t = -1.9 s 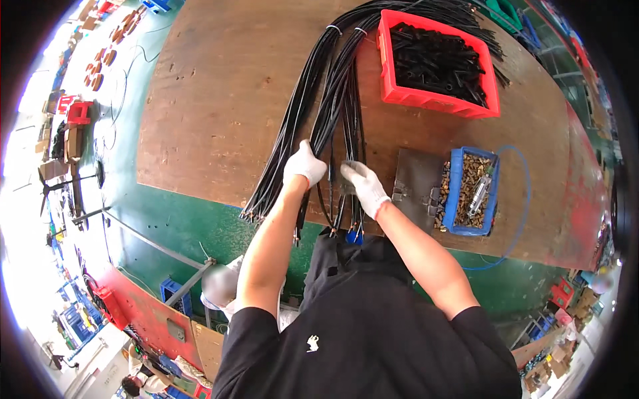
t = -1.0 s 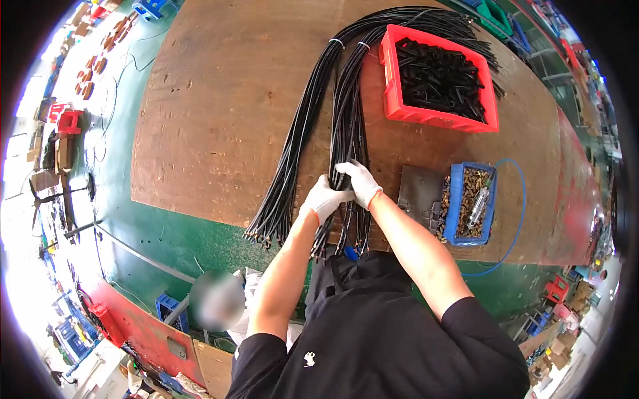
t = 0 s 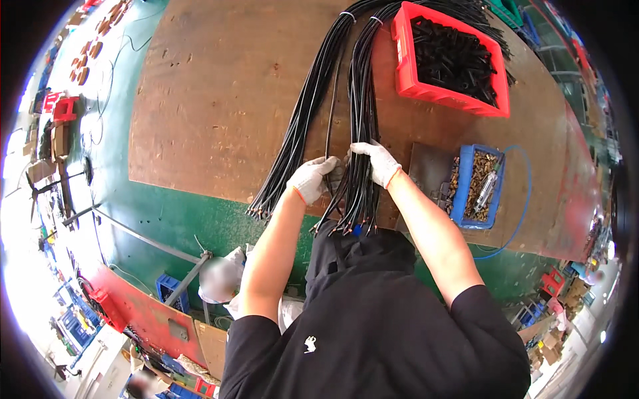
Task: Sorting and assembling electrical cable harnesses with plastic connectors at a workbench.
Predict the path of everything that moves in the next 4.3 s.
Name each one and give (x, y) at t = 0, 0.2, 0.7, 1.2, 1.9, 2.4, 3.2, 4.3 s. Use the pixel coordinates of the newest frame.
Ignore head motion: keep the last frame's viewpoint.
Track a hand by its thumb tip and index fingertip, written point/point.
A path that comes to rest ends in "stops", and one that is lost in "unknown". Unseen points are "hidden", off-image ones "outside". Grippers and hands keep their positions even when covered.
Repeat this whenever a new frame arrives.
tied bundle of black cables: (362, 92) (363, 96) (367, 96) (357, 92) (351, 93) (347, 87) (327, 91) (341, 87)
left hand: (333, 158)/(338, 159) (324, 160)/(329, 164) (302, 166)/(286, 152) (355, 190)/(349, 174) (333, 184)/(332, 178) (331, 187)/(317, 179) (324, 196)/(309, 190) (329, 191)/(313, 186)
right hand: (353, 146)/(352, 146) (357, 147)/(354, 148) (364, 150)/(362, 152) (335, 159)/(343, 146) (363, 163)/(365, 161) (424, 133)/(426, 126) (402, 39)/(425, 58) (462, 61)/(464, 59)

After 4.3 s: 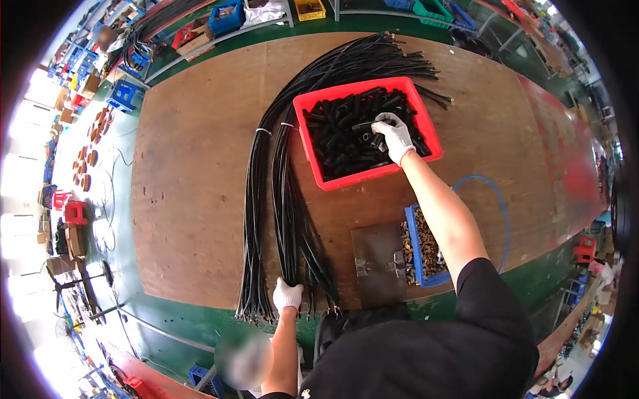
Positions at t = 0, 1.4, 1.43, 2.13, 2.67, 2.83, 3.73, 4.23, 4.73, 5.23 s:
tied bundle of black cables: (286, 192) (284, 209) (284, 210) (292, 222) (293, 221) (292, 217) (285, 214) (286, 214) (289, 219) (294, 223)
handful of black plastic connector sleeves: (375, 134) (323, 286) (323, 287) (353, 337) (350, 334) (346, 328) (318, 275) (311, 274) (328, 296) (349, 334)
left hand: (299, 286)/(286, 284) (299, 285)/(305, 281) (299, 284)/(305, 281) (311, 284)/(312, 279) (313, 283)/(314, 279) (312, 284)/(312, 280) (304, 281)/(307, 280) (305, 290)/(308, 279) (303, 286)/(307, 281) (316, 286)/(317, 282)
right hand: (373, 124)/(376, 119) (305, 288)/(308, 277) (306, 288)/(309, 278) (336, 338)/(340, 331) (334, 329)/(337, 328) (332, 328)/(334, 322) (307, 263)/(311, 261) (295, 275)/(307, 266) (311, 289)/(314, 282) (335, 337)/(339, 333)

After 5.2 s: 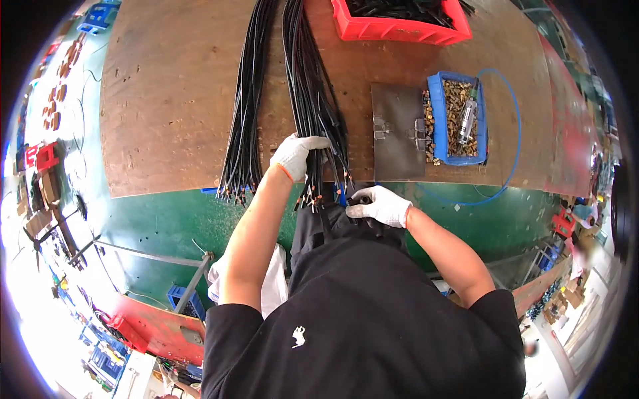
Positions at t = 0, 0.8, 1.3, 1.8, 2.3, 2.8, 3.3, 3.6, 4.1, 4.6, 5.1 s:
tied bundle of black cables: (305, 65) (306, 62) (304, 62) (301, 63) (292, 58) (297, 66) (301, 68) (301, 66) stops
handful of black plastic connector sleeves: (363, 211) (364, 194) (351, 198) (345, 169) (345, 127) (348, 163) (366, 204) (365, 219) (370, 225) (368, 222) (358, 207)
left hand: (327, 143)/(326, 141) (327, 140)/(323, 134) (323, 143)/(323, 138) (324, 143)/(324, 140) (298, 136)/(299, 144) (308, 139)/(313, 139) (314, 142)/(317, 144) (319, 141)/(319, 140) (326, 137)/(327, 135) stops
right hand: (348, 213)/(349, 211) (351, 194)/(358, 187) (325, 194)/(328, 196) (321, 162)/(322, 167) (324, 112)/(324, 120) (331, 144)/(321, 137) (346, 188)/(343, 181) (343, 211)/(340, 206) (350, 214)/(348, 212) (349, 211)/(346, 209) (347, 203)/(344, 194)

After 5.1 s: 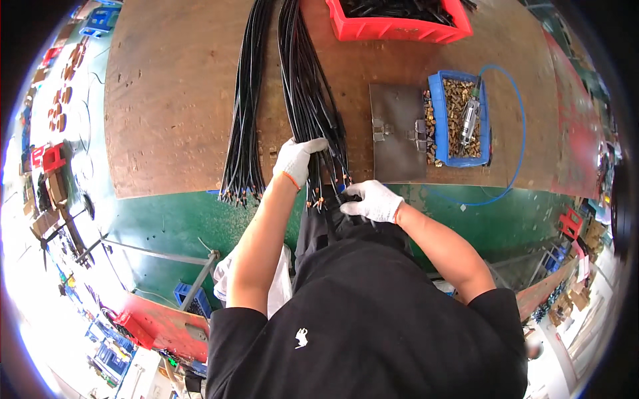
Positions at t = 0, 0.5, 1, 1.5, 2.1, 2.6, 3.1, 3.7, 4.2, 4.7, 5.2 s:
handful of black plastic connector sleeves: (357, 209) (349, 213) (323, 152) (317, 161) (327, 131) (331, 153) (364, 181) (362, 201) (349, 196) (327, 128) (328, 152)
left hand: (323, 143)/(322, 138) (319, 146)/(318, 144) (299, 141)/(299, 143) (301, 135)/(304, 142) (318, 138)/(318, 135) (314, 141)/(315, 136) (319, 147)/(325, 143) (323, 140)/(324, 140) (324, 140)/(325, 141) (299, 143)/(302, 141) (301, 137)/(307, 139)
right hand: (346, 205)/(343, 196) (332, 204)/(333, 200) (307, 145)/(309, 144) (306, 164)/(310, 158) (312, 109)/(316, 106) (318, 133)/(314, 136) (347, 165)/(346, 168) (350, 209)/(349, 198) (334, 195)/(335, 191) (309, 111)/(312, 115) (313, 142)/(315, 138)

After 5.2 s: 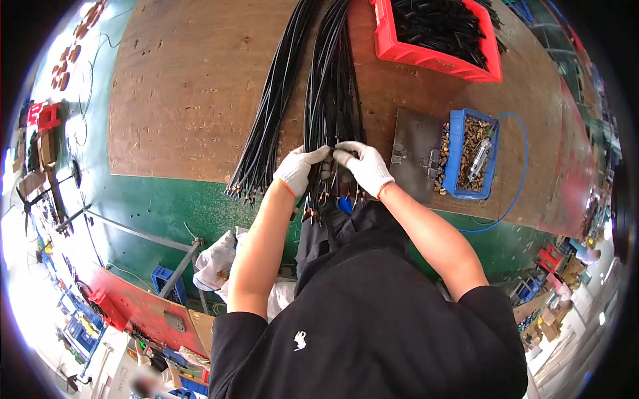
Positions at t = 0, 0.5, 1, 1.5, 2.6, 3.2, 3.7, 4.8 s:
tied bundle of black cables: (329, 68) (333, 77) (335, 77) (335, 75) (329, 80) (336, 80) (332, 71) (327, 55)
handful of black plastic connector sleeves: (347, 166) (357, 204) (361, 222) (354, 207) (361, 207) (364, 215) (334, 149) hidden
left hand: (325, 147)/(328, 149) (329, 157)/(330, 155) (336, 154)/(334, 151) (337, 154)/(336, 153) (331, 153)/(330, 152) (344, 154)/(342, 151) (319, 146)/(318, 149) (319, 155)/(319, 160)
right hand: (336, 154)/(336, 149) (345, 210)/(345, 198) (351, 231)/(351, 214) (345, 206)/(345, 201) (355, 213)/(355, 203) (356, 226)/(359, 214) (329, 150)/(336, 148) (393, 23)/(413, 27)

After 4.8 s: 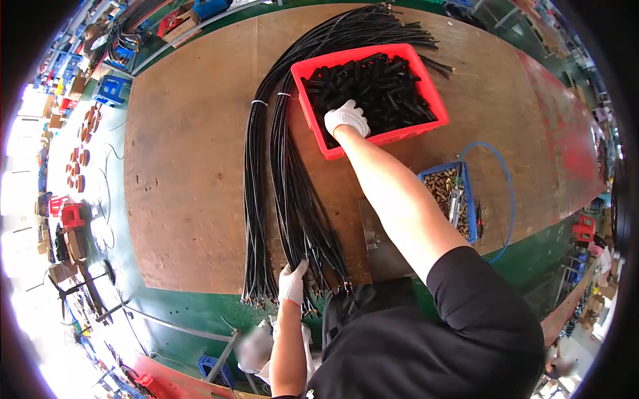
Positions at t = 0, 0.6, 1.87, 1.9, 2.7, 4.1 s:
tied bundle of black cables: (288, 170) (289, 168) (290, 190) (291, 189) (293, 187) (293, 194)
handful of black plastic connector sleeves: (347, 108) (352, 119) (358, 289) (361, 289) (372, 299) (369, 309)
left hand: (305, 261)/(306, 264) (305, 260)/(306, 263) (331, 263)/(327, 256) (330, 264)/(326, 257) (325, 265)/(327, 259) (330, 265)/(330, 262)
right hand: (332, 114)/(353, 105) (345, 109)/(346, 108) (341, 275)/(337, 271) (341, 280)/(338, 275) (355, 295)/(352, 286) (353, 305)/(351, 300)

